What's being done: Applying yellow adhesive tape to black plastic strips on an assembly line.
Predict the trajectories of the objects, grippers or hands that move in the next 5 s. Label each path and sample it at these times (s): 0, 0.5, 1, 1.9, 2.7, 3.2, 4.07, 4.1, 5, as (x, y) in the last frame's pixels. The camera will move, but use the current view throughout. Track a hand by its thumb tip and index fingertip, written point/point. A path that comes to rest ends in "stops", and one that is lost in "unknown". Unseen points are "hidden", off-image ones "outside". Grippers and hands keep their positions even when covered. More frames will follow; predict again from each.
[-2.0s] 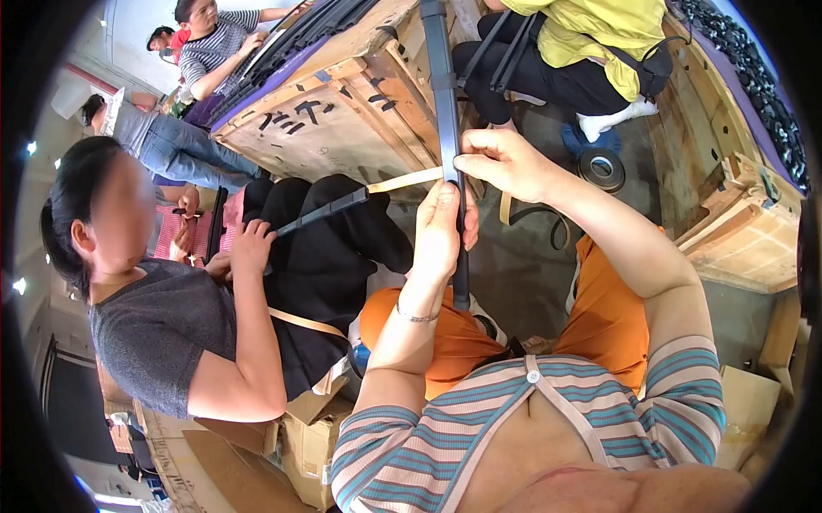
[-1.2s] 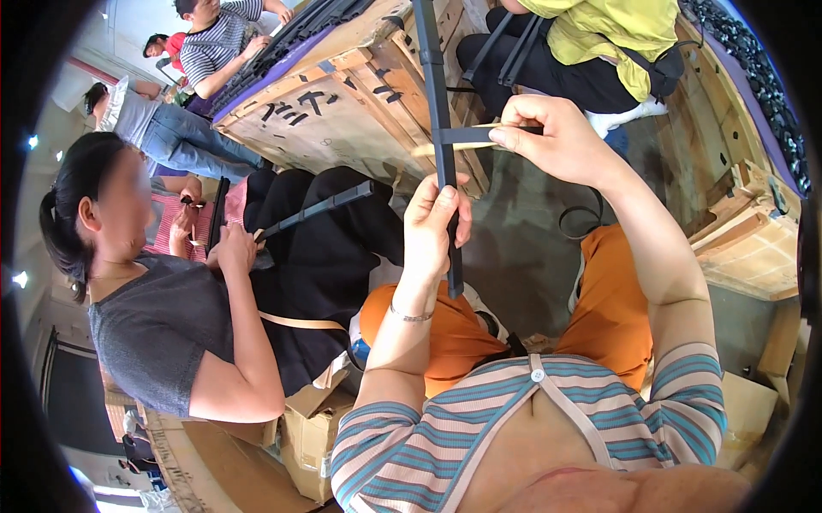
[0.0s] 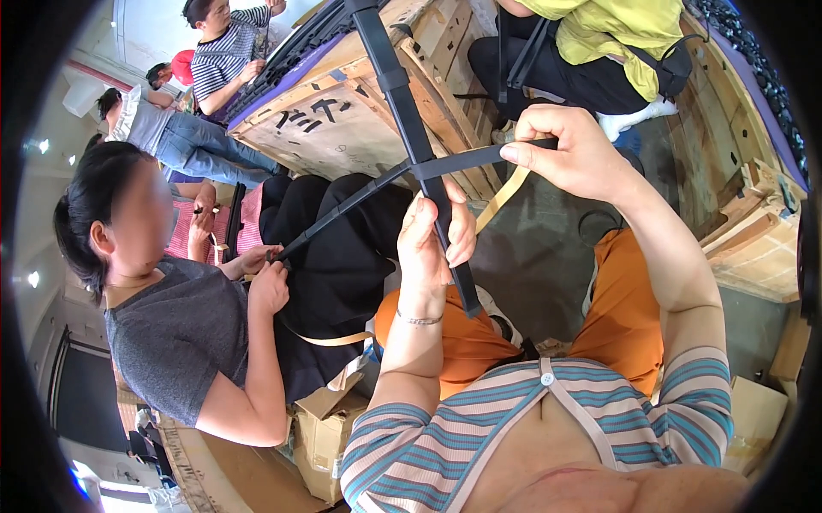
long black plastic strip: (415, 139) (433, 145) (445, 138) (467, 149) (443, 126) (444, 135) (450, 134) (450, 134) (451, 95)
black adhesive tape with yellow backing: (514, 151) (505, 162) (493, 168) (500, 180) (510, 154) (485, 195) (487, 192) (487, 192) (493, 177)
left hand: (418, 196)/(458, 195) (422, 201)/(470, 217) (437, 199)/(482, 211) (446, 195)/(502, 207) (455, 198)/(473, 192) (434, 195)/(469, 183) (439, 198)/(470, 185) (439, 198)/(470, 183) (471, 192)/(457, 189)
right hand: (511, 152)/(533, 154) (500, 160)/(513, 161) (484, 180)/(496, 182) (469, 165)/(454, 168) (518, 148)/(544, 162) (477, 196)/(489, 206) (471, 195)/(484, 202) (471, 194)/(483, 201) (481, 178)/(493, 175)

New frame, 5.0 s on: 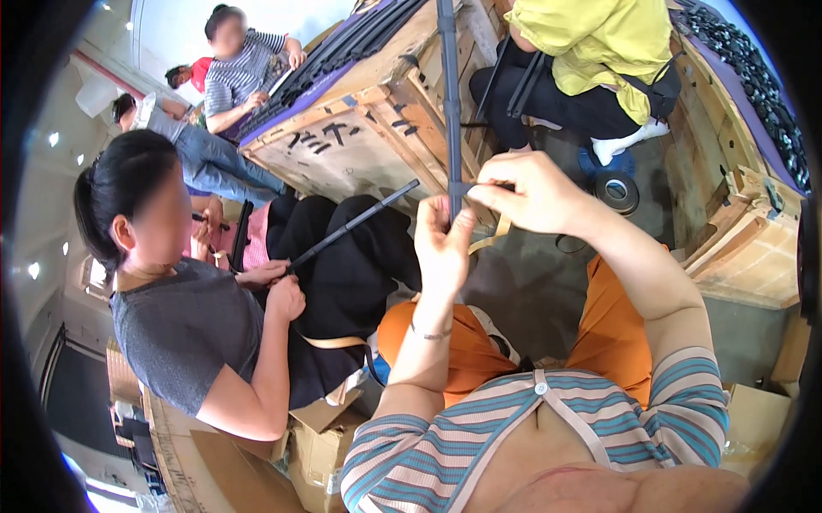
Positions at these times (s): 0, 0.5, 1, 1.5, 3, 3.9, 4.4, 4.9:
long black plastic strip: (452, 122) (443, 119) (407, 126) (409, 135) (459, 136) (482, 62) (515, 64) (325, 42)
black adhesive tape with yellow backing: (488, 195) (509, 175) (520, 175) (517, 181) (499, 232) (506, 159) (520, 150) (515, 172)
left hand: (469, 210)/(457, 208) (445, 192)/(465, 200) (444, 199)/(448, 198) (424, 214)/(445, 209) (449, 249)/(492, 270) (493, 203)/(483, 215) (503, 227)/(501, 240) (363, 76)/(364, 90)
right hand: (477, 196)/(489, 193) (506, 180)/(524, 186) (516, 175)/(538, 184) (510, 180)/(538, 186) (472, 225)/(480, 227) (479, 161)/(469, 165) (505, 135)/(492, 143) (502, 188)/(502, 195)

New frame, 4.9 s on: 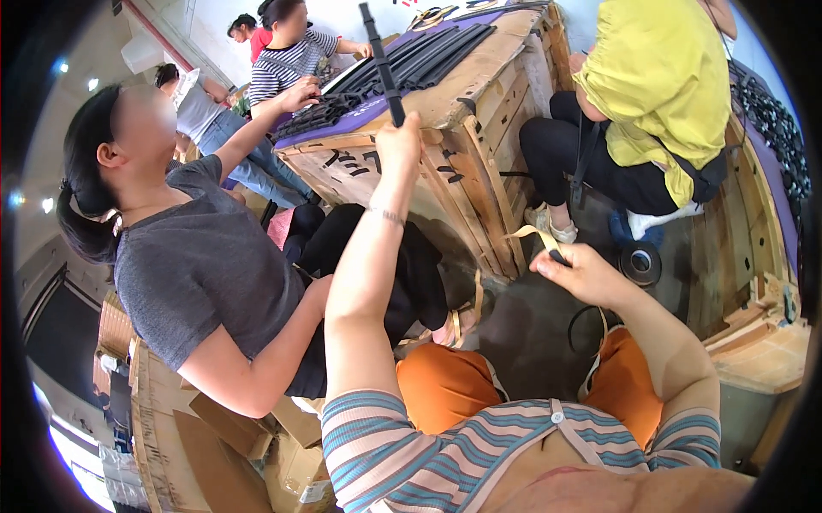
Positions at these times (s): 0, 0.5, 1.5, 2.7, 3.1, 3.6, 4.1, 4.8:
long black plastic strip: (383, 67) (334, 81) hidden hidden hidden hidden hidden hidden
long black plastic strip: hidden hidden (440, 53) (489, 198) (500, 222) (512, 229) (526, 233) (535, 235)
black adhesive tape with yellow backing: (555, 251) (550, 263) (548, 272) (548, 282) (533, 287) (536, 292) (586, 214) (590, 214)
left hand: (417, 112)/(416, 128) (368, 89)/(373, 99) (419, 71)/(415, 71) (516, 252)/(520, 251) (518, 271)/(512, 268) (529, 278)/(519, 273) (525, 276)/(533, 278) (532, 283)/(539, 287)
right hand: (539, 267)/(537, 272) (536, 277)/(532, 280) (539, 290)/(539, 287) (539, 297)/(541, 301) (534, 292)/(534, 305) (536, 293)/(548, 302) (580, 205)/(585, 219) (582, 205)/(585, 218)

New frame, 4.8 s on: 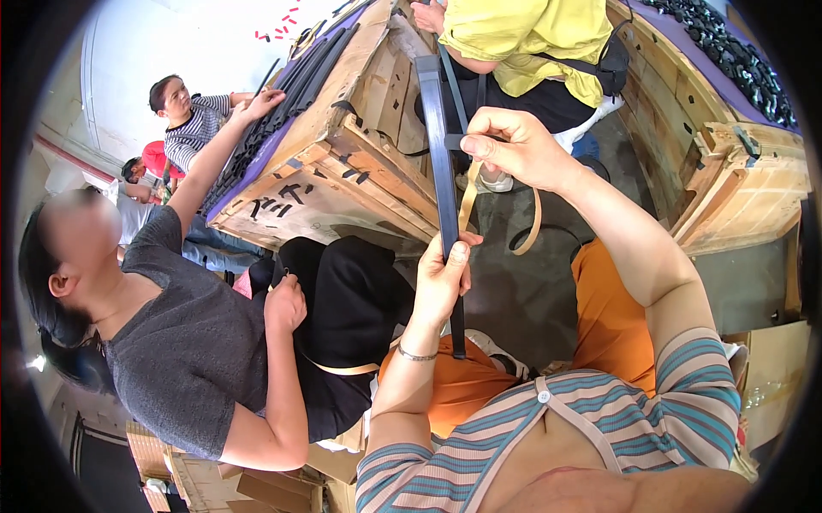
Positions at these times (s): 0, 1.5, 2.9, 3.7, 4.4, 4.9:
long black plastic strip: (444, 195) (449, 211) (437, 202) (406, 217) (426, 216) (442, 219)
black adhesive tape with yellow backing: (478, 149) (477, 146) (477, 148) (479, 158) (456, 159) (441, 167)
left hand: (461, 240)/(472, 241) (468, 235)/(457, 245) (434, 231)/(450, 240) (396, 247)/(436, 254) (414, 247)/(453, 261) (427, 250)/(471, 266)
right hand: (463, 144)/(476, 154) (455, 141)/(468, 148) (467, 143)/(483, 158) (468, 155)/(493, 164) (437, 163)/(437, 161) (431, 162)/(435, 178)

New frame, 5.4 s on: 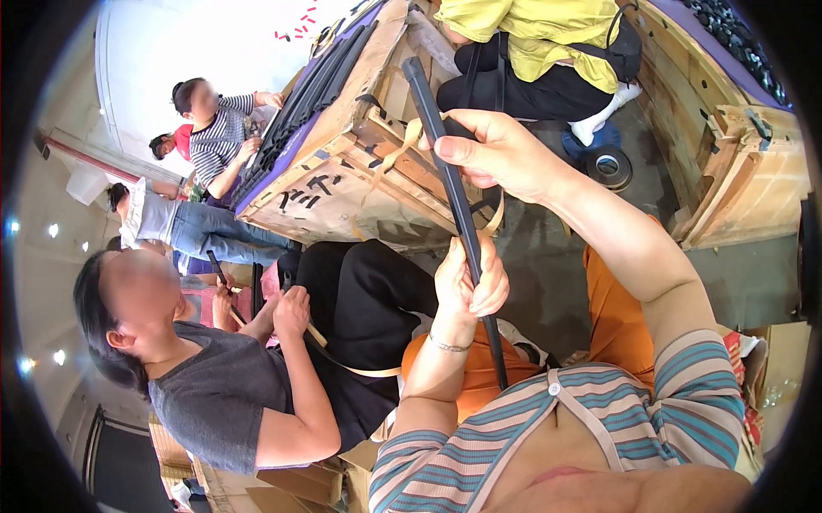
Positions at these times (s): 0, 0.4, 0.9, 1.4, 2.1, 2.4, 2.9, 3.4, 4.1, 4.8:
long black plastic strip: (462, 215) (469, 202) (435, 209) (434, 215) (453, 189) (454, 188) (453, 190) (451, 191) (455, 190) (436, 200)
black adhesive tape with yellow backing: (456, 135) (468, 128) (485, 219) (473, 233) (476, 179) (475, 182) (474, 184) (476, 188) (476, 186) (486, 176)
left hand: (448, 236)/(482, 269) (456, 235)/(504, 251) (452, 218)/(456, 223) (466, 222)/(456, 230) (473, 227)/(478, 239) (474, 226)/(478, 238) (474, 227)/(477, 238) (473, 227)/(476, 240) (476, 229)/(479, 242) (453, 237)/(457, 236)
right hand: (437, 145)/(422, 149) (454, 138)/(436, 139) (484, 210)/(495, 219) (469, 229)/(473, 236) (467, 178)/(481, 175) (464, 182)/(479, 176) (462, 183)/(477, 178) (464, 187)/(481, 183) (464, 186)/(481, 182) (476, 174)/(490, 179)

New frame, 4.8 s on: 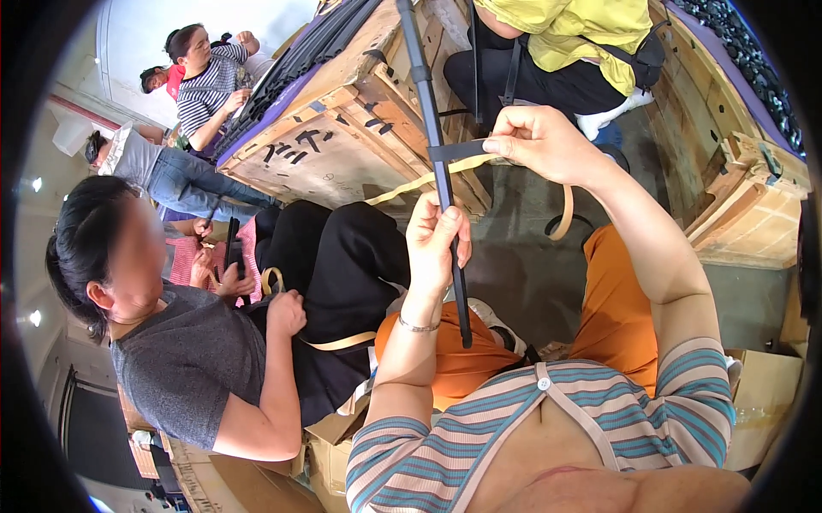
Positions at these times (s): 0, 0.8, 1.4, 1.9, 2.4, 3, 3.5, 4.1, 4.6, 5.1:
long black plastic strip: (439, 164) (422, 170) (420, 170) (430, 169) (438, 168) (446, 175) (455, 179) (457, 146) (414, 156) (405, 165)
black adhesive tape with yellow backing: (496, 147) (494, 147) (490, 157) (481, 164) (480, 171) (488, 151) (491, 165) (506, 152) (483, 225) (471, 218)
left hand: (453, 207)/(456, 207) (431, 205)/(448, 192) (418, 216)/(449, 204) (426, 214)/(466, 209) (434, 208)/(468, 211) (434, 195)/(474, 223) (441, 198)/(465, 233) (476, 201)/(479, 203) (461, 198)/(454, 204) (454, 199)/(442, 204)
right hand: (487, 144)/(500, 152) (485, 146)/(500, 152) (485, 156)/(506, 160) (476, 164)/(478, 163) (470, 177)/(473, 176) (466, 121)/(450, 148) (459, 156)/(435, 169) (498, 160)/(501, 170) (480, 239)/(495, 248) (472, 225)/(482, 233)

